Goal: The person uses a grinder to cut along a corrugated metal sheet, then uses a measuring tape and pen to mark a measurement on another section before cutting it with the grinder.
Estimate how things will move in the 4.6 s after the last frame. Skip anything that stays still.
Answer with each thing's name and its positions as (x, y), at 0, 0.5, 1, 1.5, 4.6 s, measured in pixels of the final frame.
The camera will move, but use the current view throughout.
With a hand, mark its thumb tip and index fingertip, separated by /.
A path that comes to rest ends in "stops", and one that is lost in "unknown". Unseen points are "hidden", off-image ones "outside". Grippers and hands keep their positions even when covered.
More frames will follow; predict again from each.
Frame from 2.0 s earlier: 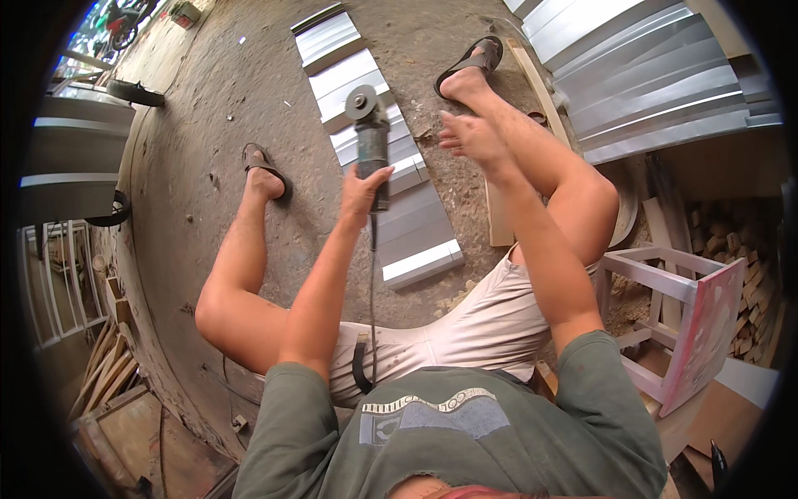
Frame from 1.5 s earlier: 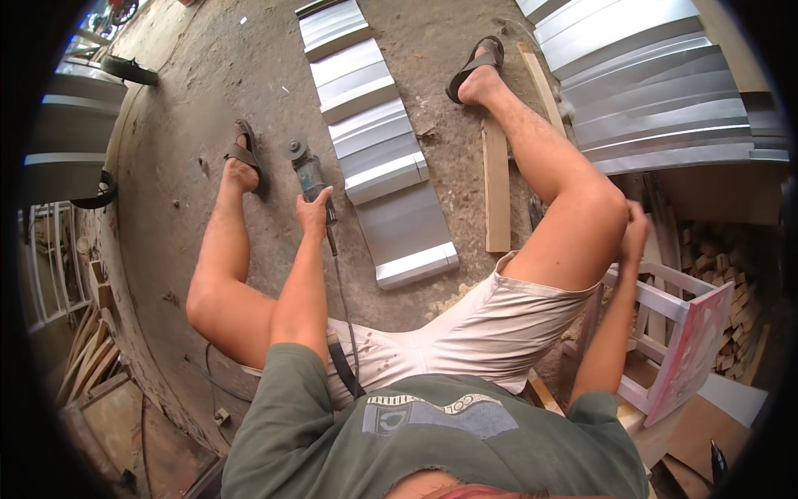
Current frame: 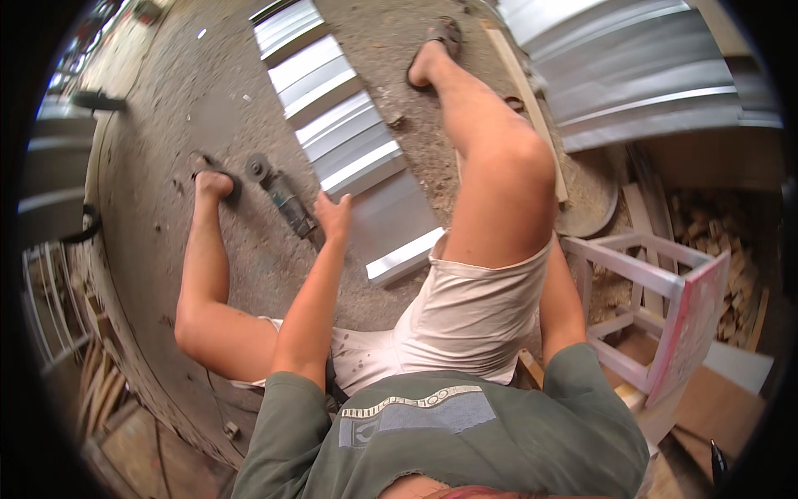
orange and black tape measure: hidden (570, 101) (355, 214) (324, 237) (328, 227)
left hand: (336, 207)/(312, 204) (353, 167)/(368, 152) (354, 193)/(365, 206) (342, 226)/(339, 224) (339, 212)/(337, 217)
right hand: (512, 179)/(522, 185) (568, 134)/(584, 96) (362, 208)/(361, 199) (394, 170)/(396, 171) unknown

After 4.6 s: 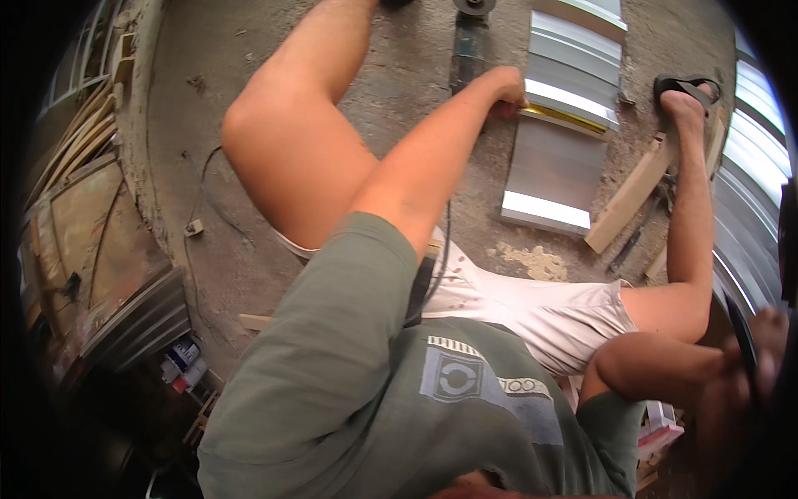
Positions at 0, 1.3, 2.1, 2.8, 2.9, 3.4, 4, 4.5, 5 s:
orange and black tape measure: (505, 107) (494, 105) (496, 105) (496, 104) (497, 102) (493, 106) (495, 110) (480, 77) (558, 94)
black pen: hidden (603, 118) (602, 116) (642, 120) (669, 120) (692, 183) (650, 169) (694, 176) (636, 150)
left hand: (529, 109)/(521, 110) (529, 105)/(522, 107) (531, 106)/(521, 108) (533, 108)/(518, 107) (532, 108)/(518, 106) (533, 109)/(513, 112) (536, 116)/(517, 121) (534, 41)/(514, 72) (553, 55)/(561, 72)

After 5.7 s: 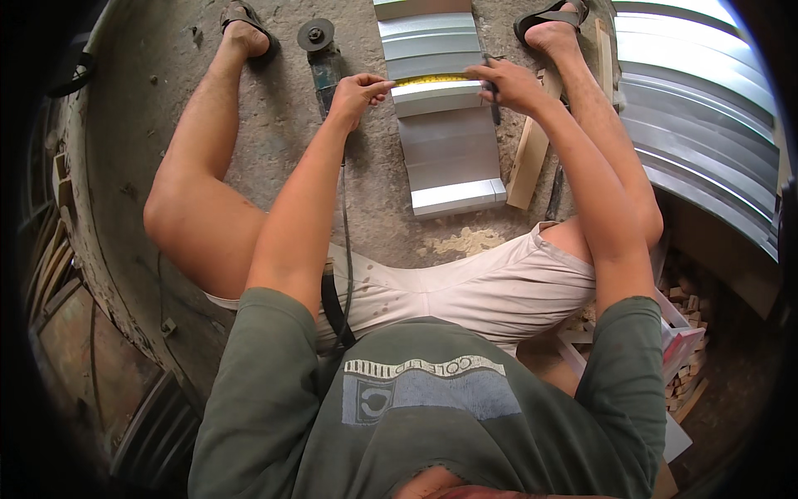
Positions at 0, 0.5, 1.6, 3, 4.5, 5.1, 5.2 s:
orange and black tape measure: (365, 100) (373, 110) (376, 111) (286, 113) (285, 126) stops
black pen: (494, 95) (494, 102) (495, 100) outside (682, 471) (374, 178) (374, 178)
left hand: (394, 83)/(390, 85) (395, 89)/(390, 98) (396, 95)/(397, 98) (294, 94)/(280, 108) (356, 92)/(313, 92) (342, 83)/(326, 89) (344, 81)/(329, 86)
right hand: (479, 96)/(468, 74) (483, 97)/(477, 81) (487, 96)/(478, 85) (469, 11)/outside (681, 495)/(705, 466) (535, 302)/(522, 276) (495, 234)/(493, 213)

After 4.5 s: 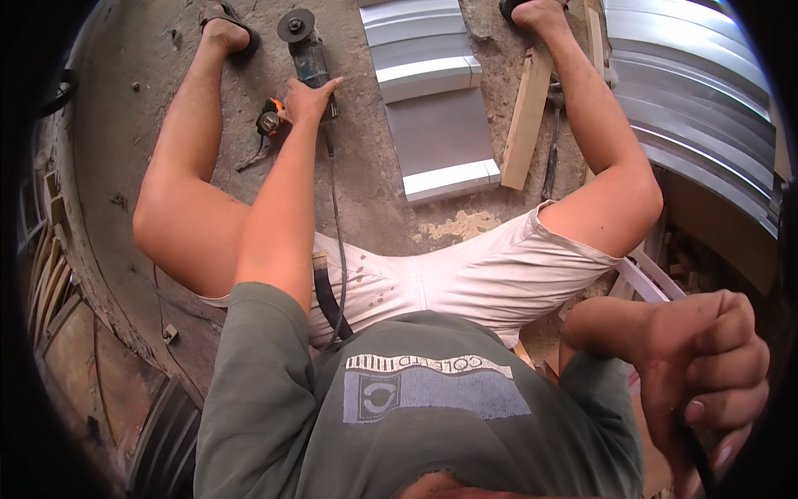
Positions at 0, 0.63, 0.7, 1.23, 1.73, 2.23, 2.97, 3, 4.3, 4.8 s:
angle grinder: (308, 60) (306, 64) (308, 62) (510, 34) (488, 43) (491, 68) (421, 117) (420, 117) (416, 116) (414, 117)
black pen: (698, 459) (361, 176) stops
left hand: (340, 80)/(296, 84) (324, 72)/(309, 80) (327, 71)/(312, 76) (508, 72)/(485, 53) (506, 129)/(497, 126) (510, 149)/(485, 146) (389, 82)/(388, 86) stops
right hand: (696, 482)/(720, 452) (536, 285)/(521, 258) (490, 215)/(487, 194) (530, 19)/(470, 10) (540, 34)/(490, 27) (535, 37)/(498, 52) (437, 109)/(446, 116) (436, 109)/(445, 116) (432, 108)/(440, 117) (430, 108)/(438, 116)

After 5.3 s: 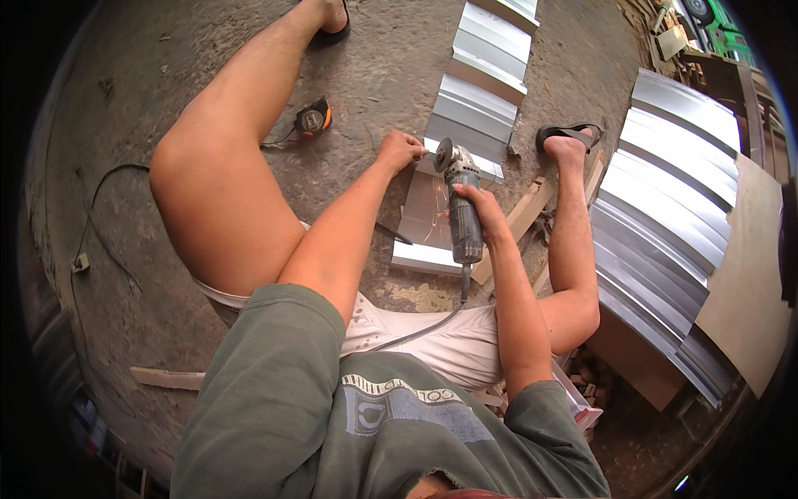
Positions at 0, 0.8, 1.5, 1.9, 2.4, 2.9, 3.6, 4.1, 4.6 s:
angle grinder: (461, 200) (467, 182) (467, 182) (468, 179) (483, 201) (473, 221) (469, 218) stops
right hand: (458, 186)/(456, 194) (460, 166)/(455, 176) (461, 164)/(459, 174) (461, 162)/(462, 172) (480, 187)/(477, 200) (469, 211)/(468, 220) unknown

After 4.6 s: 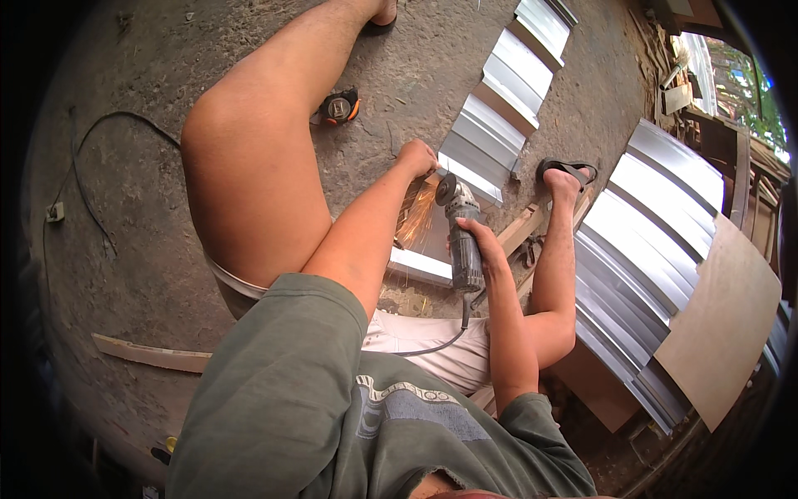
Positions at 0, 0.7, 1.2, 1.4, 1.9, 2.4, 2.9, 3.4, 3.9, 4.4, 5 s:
angle grinder: (461, 231) (460, 230) (459, 231) (459, 231) (459, 231) (460, 231) (493, 243) (523, 255) (525, 255) (526, 260) (532, 260)
left hand: (439, 167)/(434, 167) (440, 166)/(435, 167) (440, 167)/(435, 166) (440, 166)/(434, 166) (440, 166)/(434, 166) (439, 166)/(435, 166) (435, 163)/(429, 165) (423, 145)/(414, 152) (410, 140)/(398, 144) (421, 134)/(410, 139) (426, 138)/(410, 144)
right hand: (460, 220)/(456, 230) (459, 219)/(454, 231) (458, 220)/(453, 231) (458, 219)/(452, 231) (458, 219)/(453, 231) (457, 220)/(452, 231) (502, 231)/(483, 241) (542, 249)/(518, 239) (550, 252)/(522, 234) (546, 258)/(517, 248) (549, 254)/(522, 251)

